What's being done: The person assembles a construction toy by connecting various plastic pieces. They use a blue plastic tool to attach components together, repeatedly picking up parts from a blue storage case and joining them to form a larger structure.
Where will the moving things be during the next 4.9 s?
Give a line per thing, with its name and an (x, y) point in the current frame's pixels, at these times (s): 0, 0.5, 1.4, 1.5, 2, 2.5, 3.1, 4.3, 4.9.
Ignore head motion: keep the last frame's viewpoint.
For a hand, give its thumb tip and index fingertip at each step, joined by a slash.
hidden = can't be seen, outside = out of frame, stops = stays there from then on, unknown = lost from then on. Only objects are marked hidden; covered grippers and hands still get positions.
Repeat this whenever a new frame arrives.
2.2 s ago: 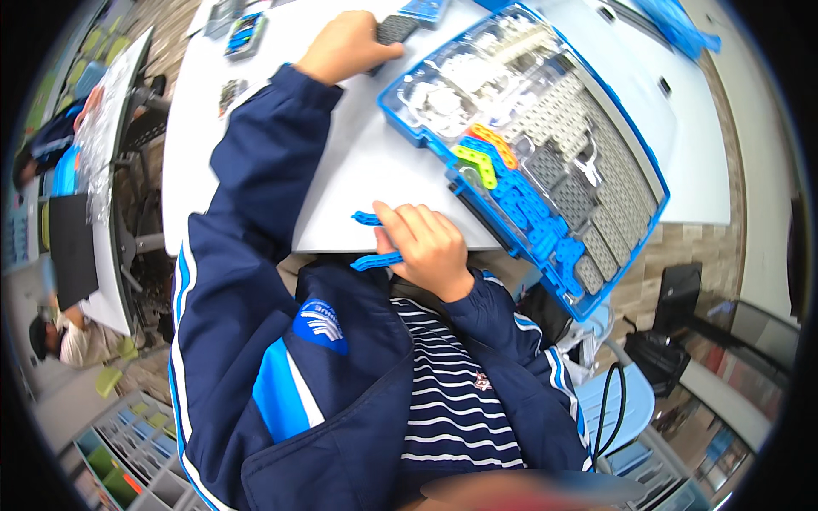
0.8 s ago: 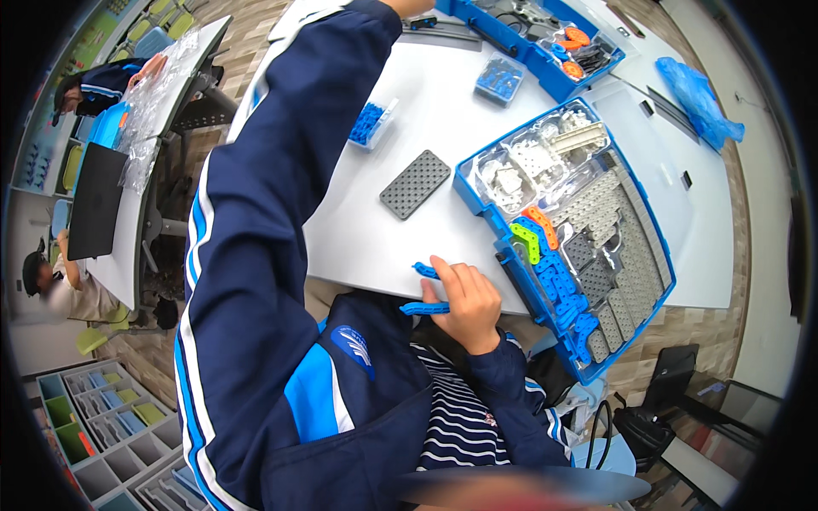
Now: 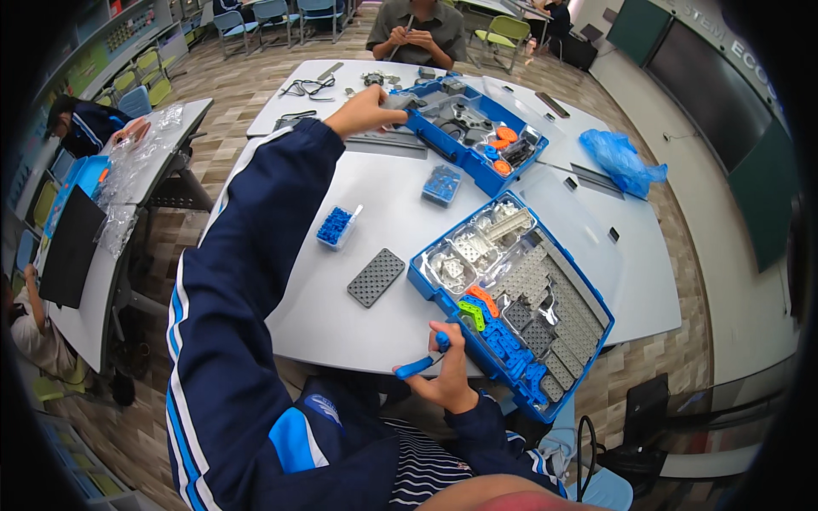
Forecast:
blue-handled plastic pliers: (426, 358) (421, 306) (398, 301) (398, 302) (420, 280) (409, 280) (417, 296) (385, 311) (472, 298)
gray box module with perforated end: (390, 112) (332, 270) (332, 292) (334, 295) (338, 298) (326, 324) (319, 263) (341, 297) (291, 312)
small blue connector pin: hidden hidden (354, 279) (357, 284) (367, 290) (351, 292) hidden hidden hidden
small blue connector pin: hidden hidden (364, 287) (363, 292) (357, 317) (353, 341) hidden hidden hidden
small blue connector pin: hidden (337, 297) (352, 312) (353, 317) (354, 321) (328, 347) hidden (351, 317) (299, 333)
left hand: (401, 121)/(389, 103) (347, 268)/(349, 253) (335, 281)/(346, 262) (339, 286)/(348, 265) (345, 293)/(349, 274) (337, 287)/(348, 304) (329, 229)/(324, 229) (321, 249)/(340, 271) (285, 261)/(303, 269)
right hand: (394, 368)/(427, 320) (381, 349)/(433, 272) (375, 334)/(424, 262) (374, 331)/(421, 262) (459, 259)/(439, 251) (420, 277)/(424, 253) (398, 310)/(438, 263) (355, 334)/(402, 279) (499, 299)/(489, 267)

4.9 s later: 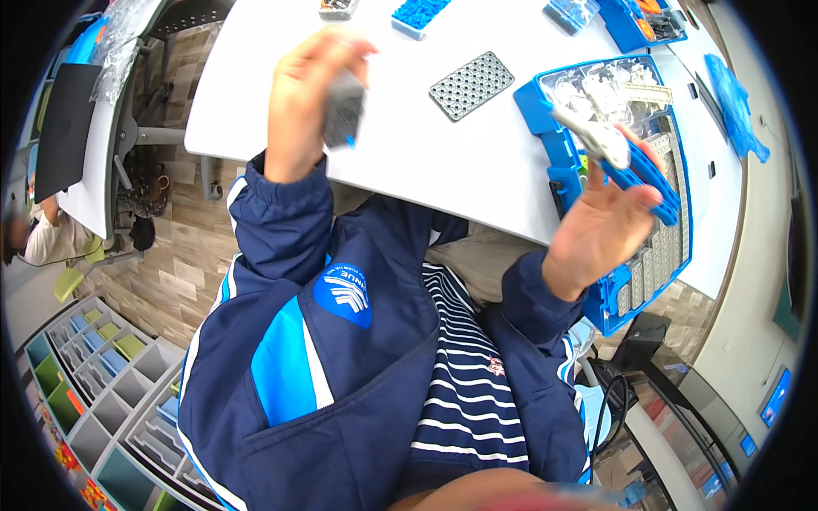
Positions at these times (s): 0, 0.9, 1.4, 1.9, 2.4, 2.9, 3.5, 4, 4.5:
blue-handled plastic pliers: (622, 162) (551, 152) (520, 150) (515, 153) (496, 157) (494, 163) (449, 140) (589, 141) (520, 143)
gray box module with perforated end: (341, 109) (382, 36) (370, 50) (230, 122) (321, 148) (377, 29) (387, 83) (308, 100) (373, 117)
small blue connector pin: (350, 141) (389, 61) (370, 77) (230, 147) (291, 95) (363, 50) (429, 72) (510, 111) (430, 91)
left hand: (343, 31)/(370, 45) outside (369, 4)/(375, 12) (251, 76)/(247, 66) (331, 113)/(326, 106) outside (386, 32)/(409, 58) (336, 51)/(351, 70) (420, 87)/(421, 88)
right hand: (668, 191)/(649, 134) (524, 167)/(578, 123) (484, 173)/(551, 119) (486, 169)/(545, 117) (467, 169)/(520, 120) (462, 178)/(516, 126) (394, 178)/(476, 97) (626, 152)/(597, 105) (509, 163)/(559, 119)

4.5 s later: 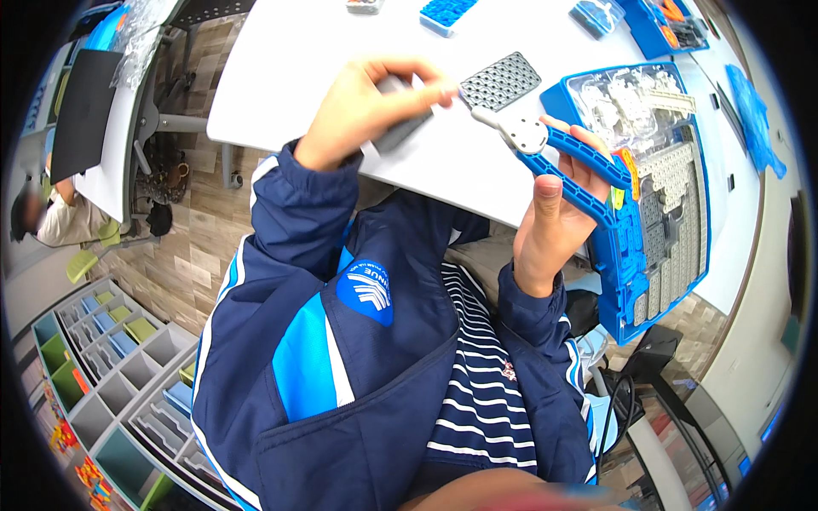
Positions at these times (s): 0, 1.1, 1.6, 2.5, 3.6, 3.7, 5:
blue-handled plastic pliers: (547, 151) (498, 176) (487, 181) (477, 169) (507, 173) (512, 171) (513, 169)
gray box module with perforated end: (400, 118) (681, 78) hidden hidden hidden hidden hidden
left hand: (448, 90)/(450, 90) (719, 68)/(707, 90) unknown
right hand: (537, 171)/(586, 128) (467, 202)/(507, 150) (462, 206)/(486, 155) (459, 193)/(469, 149) (481, 194)/(510, 151) (484, 192)/(515, 149) (482, 193)/(516, 143)

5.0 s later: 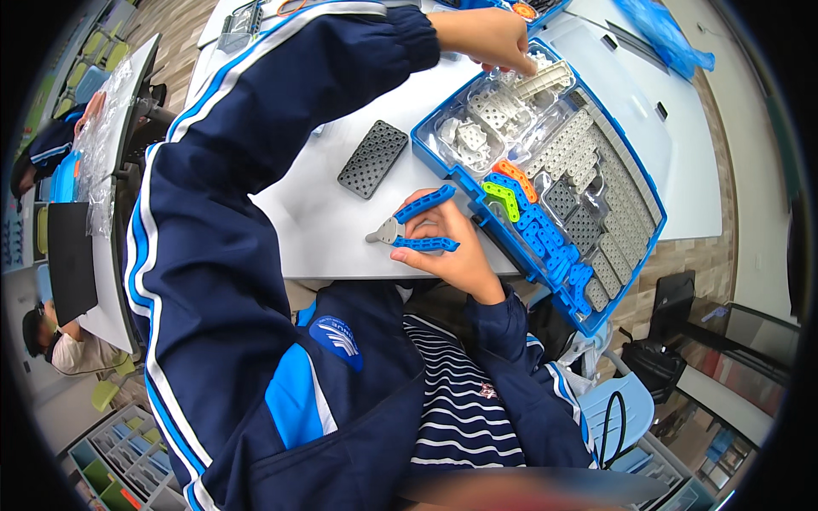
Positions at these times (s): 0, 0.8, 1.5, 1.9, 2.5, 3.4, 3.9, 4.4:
blue-handled plastic pliers: (412, 227) (406, 239) (409, 237) (407, 238) (405, 238) (403, 249) (404, 235) (405, 227)
left hand: (532, 65)/(502, 60) outside outside outside outside outside outside outside
right hand: (393, 260)/(407, 203) (390, 273)/(400, 218) (392, 273)/(403, 216) (390, 272)/(400, 216) (388, 271)/(399, 216) (388, 280)/(394, 223) (390, 265)/(401, 213) (390, 258)/(405, 205)

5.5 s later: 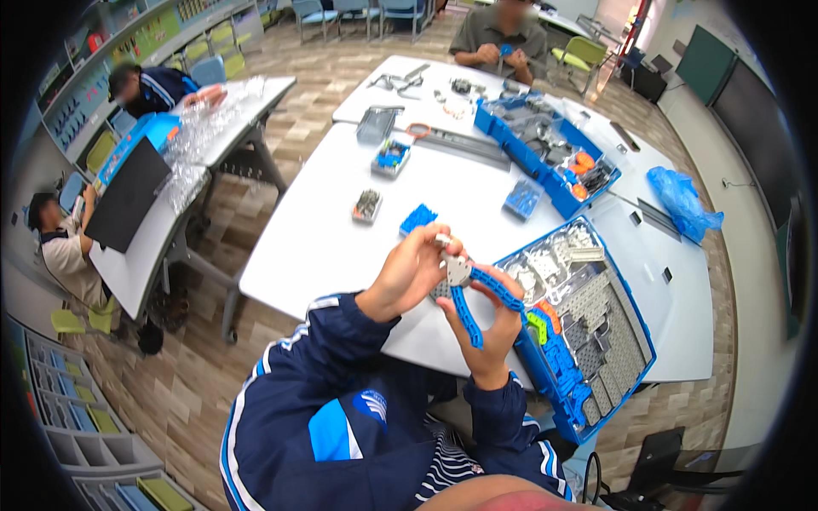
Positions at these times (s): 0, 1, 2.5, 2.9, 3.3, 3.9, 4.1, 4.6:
blue-handled plastic pliers: (470, 289) (491, 318) (490, 310) (487, 312) (488, 313) (510, 316) (516, 318) (558, 318)
small white connector block: (442, 241) (443, 273) (436, 293) (439, 296) (439, 301) (443, 314) (439, 303) (431, 313)
left hand: (436, 229)/(446, 236) (459, 279)/(459, 262) (459, 302)/(449, 295) (456, 303)/(448, 300) (458, 302)/(449, 301) (455, 294)/(471, 302) (464, 302)/(472, 302) (449, 297)/(455, 305)
right hand: (436, 302)/(489, 270) (459, 334)/(504, 296) (457, 315)/(501, 293) (451, 321)/(494, 295) (460, 319)/(493, 303) (503, 324)/(517, 301) (518, 324)/(522, 302) (570, 326)/(560, 303)

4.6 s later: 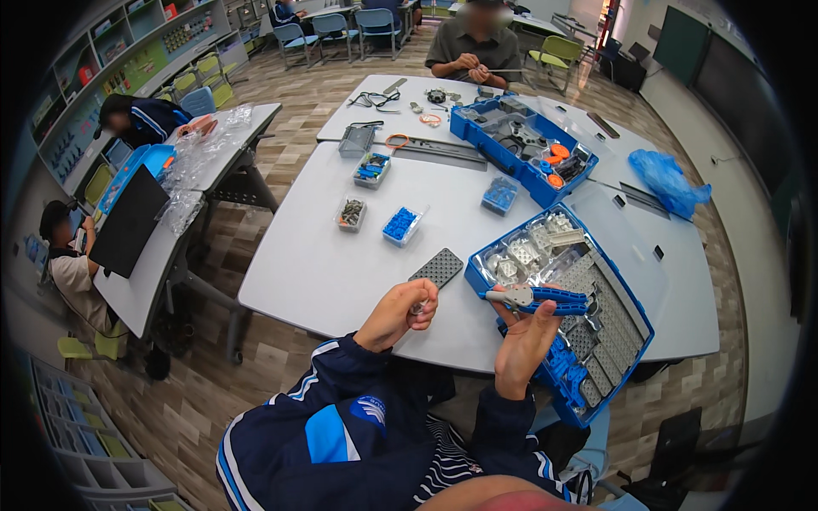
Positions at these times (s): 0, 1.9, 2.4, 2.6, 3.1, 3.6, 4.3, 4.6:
blue-handled plastic pliers: (539, 299) (458, 326) stops
left hand: (432, 291)/(439, 298) (513, 257)/(519, 246) (520, 253)/(533, 237) (534, 264)/(533, 250) (541, 262)/(534, 250) (544, 259)/(539, 251) (537, 261)/(542, 253) (534, 257)/(538, 249)
right hand: (550, 304)/(541, 285) (435, 334)/(463, 308) (432, 336)/(455, 307) stops

